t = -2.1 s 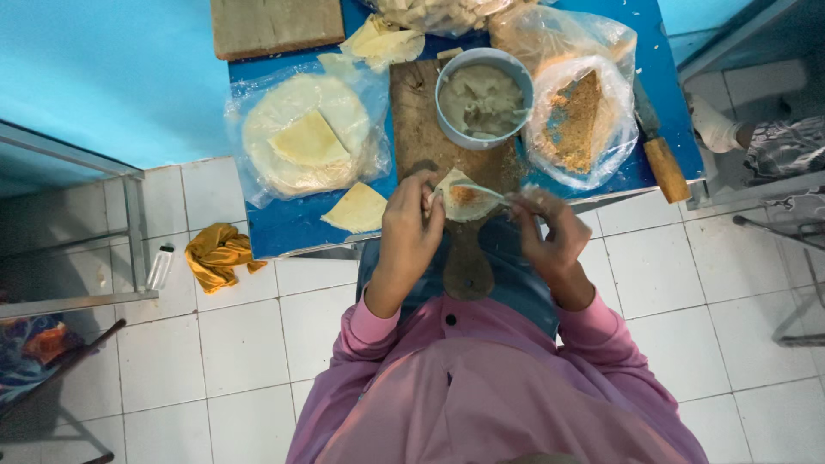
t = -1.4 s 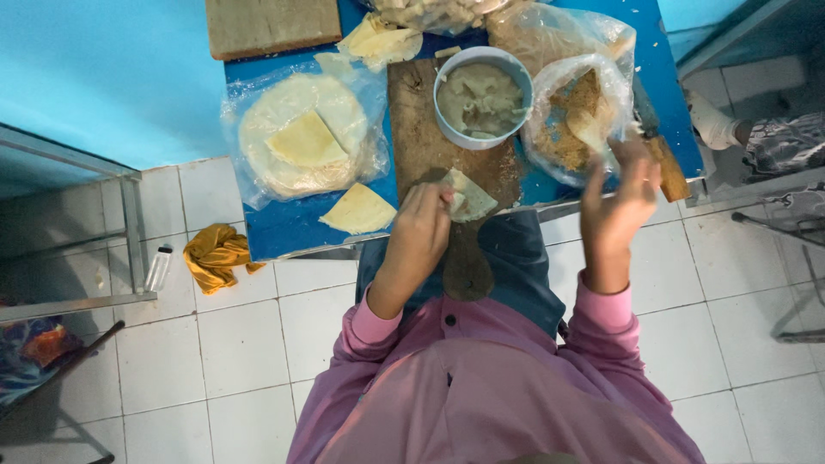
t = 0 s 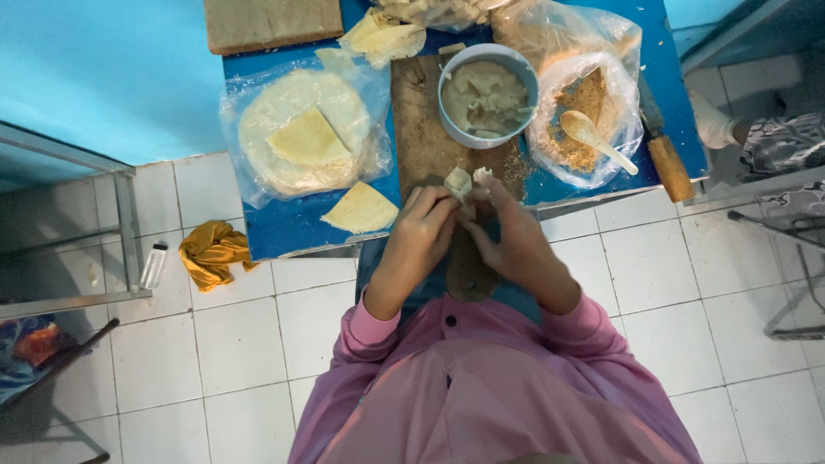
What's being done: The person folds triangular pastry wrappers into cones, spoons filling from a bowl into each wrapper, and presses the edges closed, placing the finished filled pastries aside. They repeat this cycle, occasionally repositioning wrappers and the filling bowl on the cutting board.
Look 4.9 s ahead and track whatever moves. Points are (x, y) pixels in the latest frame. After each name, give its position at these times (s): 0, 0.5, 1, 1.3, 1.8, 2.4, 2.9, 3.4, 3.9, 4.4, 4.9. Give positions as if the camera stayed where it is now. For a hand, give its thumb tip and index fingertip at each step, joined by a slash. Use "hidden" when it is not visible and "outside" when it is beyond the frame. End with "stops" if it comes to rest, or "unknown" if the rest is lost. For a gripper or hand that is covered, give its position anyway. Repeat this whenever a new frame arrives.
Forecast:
left hand: (451, 218)/(456, 202) (453, 213)/(456, 201) (453, 210)/(454, 200) (455, 204)/(455, 194) (451, 195)/(453, 189) (437, 185)/(442, 161) (355, 217)/(351, 200) (385, 240)/(376, 219) (378, 229)/(374, 222) (385, 225)/(382, 218) (379, 210)/(375, 206)
right hand: (470, 227)/(483, 175) (474, 206)/(475, 155) (469, 209)/(469, 181) (470, 201)/(465, 162) (467, 198)/(462, 162) (475, 196)/(459, 159) (460, 194)/(438, 157) outside (452, 170)/(451, 155) (416, 228)/(393, 212) (422, 205)/(417, 177)

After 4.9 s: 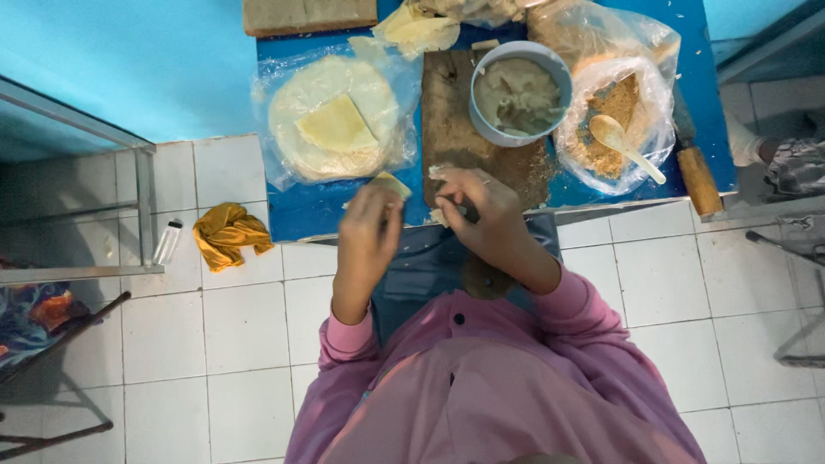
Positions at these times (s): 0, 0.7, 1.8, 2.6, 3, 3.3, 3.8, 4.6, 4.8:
stack of triangular pastry wrappers: (389, 189) (464, 195) (456, 174) (446, 163) (446, 163) (451, 157) (437, 167) (419, 182) (417, 182)
triangular pastry wrapper: hidden hidden (355, 192) (503, 166) (497, 189) (498, 189) (498, 189) (498, 189) (490, 190)
left hand: (398, 202)/(395, 198) (473, 214)/(459, 207) (338, 194)/(330, 179) (477, 183)/(495, 149) (463, 217)/(479, 197) (476, 196)/(479, 162) (476, 191)/(455, 160) (490, 222)/(475, 175) (489, 222)/(476, 178)
right hand: (441, 200)/(440, 172) (474, 215)/(499, 164) (478, 160)/(487, 130) (528, 174)/(530, 153) (543, 161)/(553, 120) (545, 133)/(548, 124) (545, 137)/(551, 115) (524, 185)/(533, 141) (502, 203)/(497, 175)

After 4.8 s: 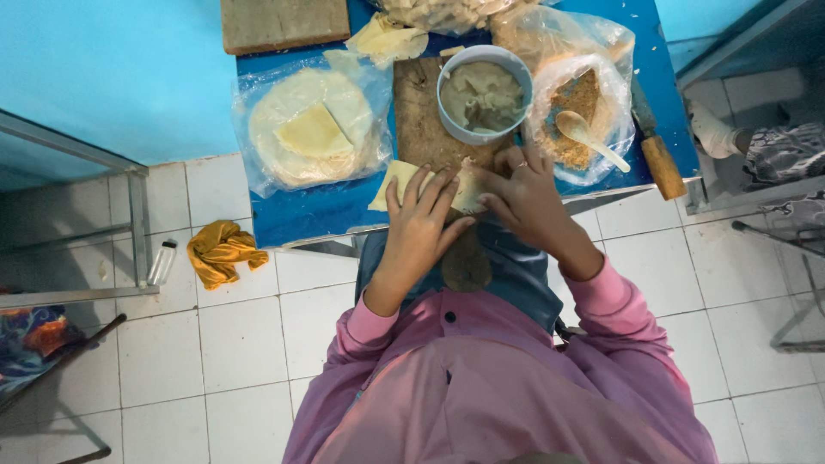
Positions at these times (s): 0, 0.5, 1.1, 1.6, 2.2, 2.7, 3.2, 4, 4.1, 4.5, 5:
cream plastic spoon: (588, 138) (588, 138) (590, 141) (607, 104) (586, 129) (579, 129) (572, 154) (543, 168) (605, 141) (588, 131) (588, 131)
left hand: (471, 221)/(455, 179) (469, 221)/(453, 183) (456, 204)/(443, 187) (457, 194)/(444, 183) (457, 199)/(441, 188) (448, 192)/(440, 179) (448, 193)/(440, 176) (457, 190)/(448, 177) (457, 187)/(453, 177) (456, 202)/(462, 193) (461, 206)/(467, 194)
right hand: (482, 202)/(476, 175) (482, 206)/(482, 175) (592, 150)/(603, 127) (615, 110)/(627, 90) (601, 129)/(615, 108) (599, 133)/(614, 114) (603, 158)/(629, 140) (564, 188)/(577, 193) (616, 157)/(632, 157) (502, 195)/(521, 165) (493, 192)/(508, 149)

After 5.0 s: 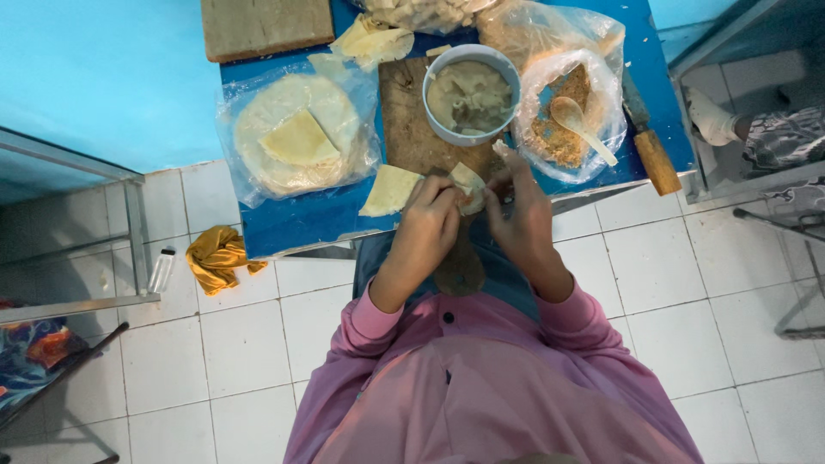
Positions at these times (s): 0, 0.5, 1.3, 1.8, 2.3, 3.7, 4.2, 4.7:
stack of triangular pastry wrappers: (389, 189) (389, 189) (389, 189) (389, 189) (389, 189) (389, 189) (405, 191) (416, 180)
triangular pastry wrapper: (468, 187) (463, 180) (463, 180) (461, 176) (460, 179) (457, 175) (456, 209) hidden
left hand: (454, 208)/(460, 195) (459, 202)/(461, 191) (463, 216)/(460, 206) (455, 200)/(457, 193) (454, 205)/(457, 198) (450, 190)/(437, 158) (447, 217)/(415, 167) (420, 186)/(414, 177)
right hand: (487, 192)/(500, 148) (477, 201)/(495, 164) (477, 208)/(475, 182) (475, 194)/(475, 155) (474, 195)/(470, 150) (468, 183)/(470, 136) (470, 218)/(453, 150) unknown

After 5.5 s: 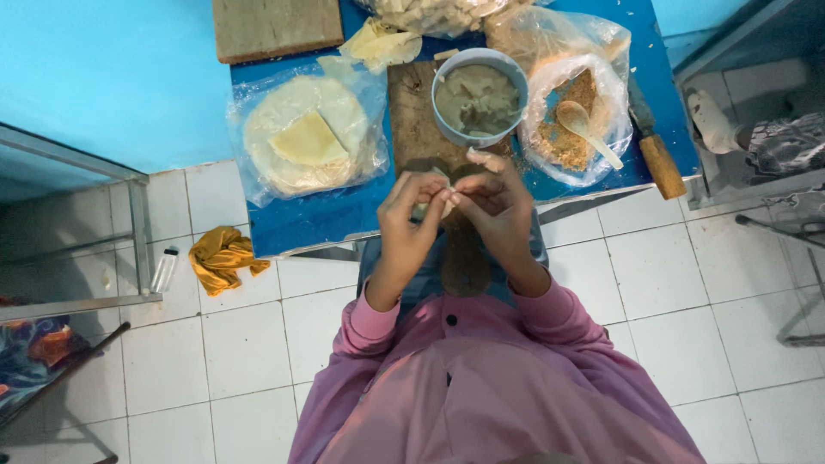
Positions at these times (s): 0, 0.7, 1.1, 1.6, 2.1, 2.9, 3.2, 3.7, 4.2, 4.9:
stack of triangular pastry wrappers: (438, 193) (443, 193) (365, 206) (379, 210) (345, 214) (375, 193) stops
triangular pastry wrapper: hidden hidden hidden (438, 216) (446, 181) (461, 179) (462, 179) (452, 174) (455, 181) (457, 180)
left hand: (446, 192)/(441, 183) (410, 193)/(396, 180) (347, 200)/(332, 192) (352, 211)/(339, 199) (325, 210)/(311, 207) (441, 195)/(437, 174) (449, 198)/(443, 178) (446, 199)/(441, 183) (436, 196)/(426, 186) (434, 181)/(426, 168)
right hand: (455, 197)/(473, 154) (486, 186)/(505, 149) (479, 184)/(496, 145) (448, 212)/(454, 163) (460, 178)/(472, 135) (518, 131)/(511, 121) (489, 182)/(487, 146) (454, 195)/(459, 156) (551, 160)/(556, 149) (593, 136)/(604, 119)

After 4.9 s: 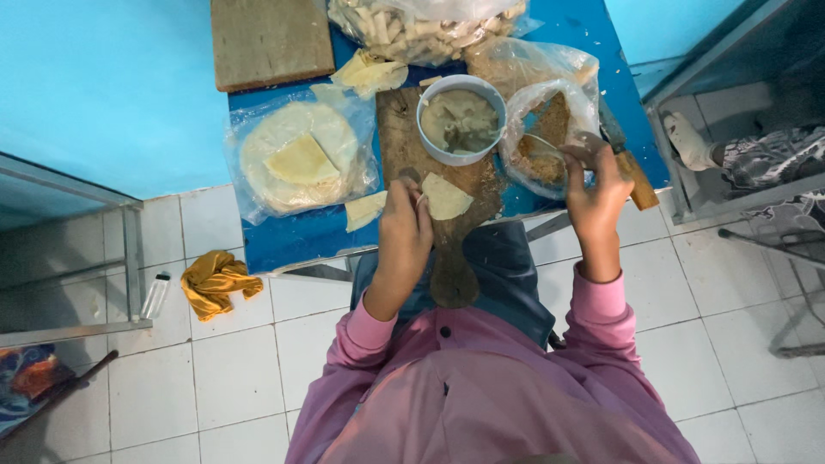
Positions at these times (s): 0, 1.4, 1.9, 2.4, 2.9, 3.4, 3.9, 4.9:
cream plastic spoon: (550, 147) (497, 184) (564, 155) stops
triangular pastry wrapper: (445, 197) (446, 198) (451, 198) (446, 193) (440, 189) (438, 186) stops
left hand: (423, 198)/(414, 186) (429, 199)/(424, 192) (437, 206)/(436, 196) (439, 210)/(444, 199) (439, 212)/(437, 204) (434, 209)/(435, 202) (436, 210)/(435, 201) (427, 190)/(425, 183)
right hand: (572, 154)/(581, 138) (535, 193)/(558, 177) (483, 200)/(494, 180) (460, 203)/(478, 170) (456, 223)/(456, 190) (452, 209)/(454, 175) (453, 208)/(451, 182) (444, 190)/(431, 163)

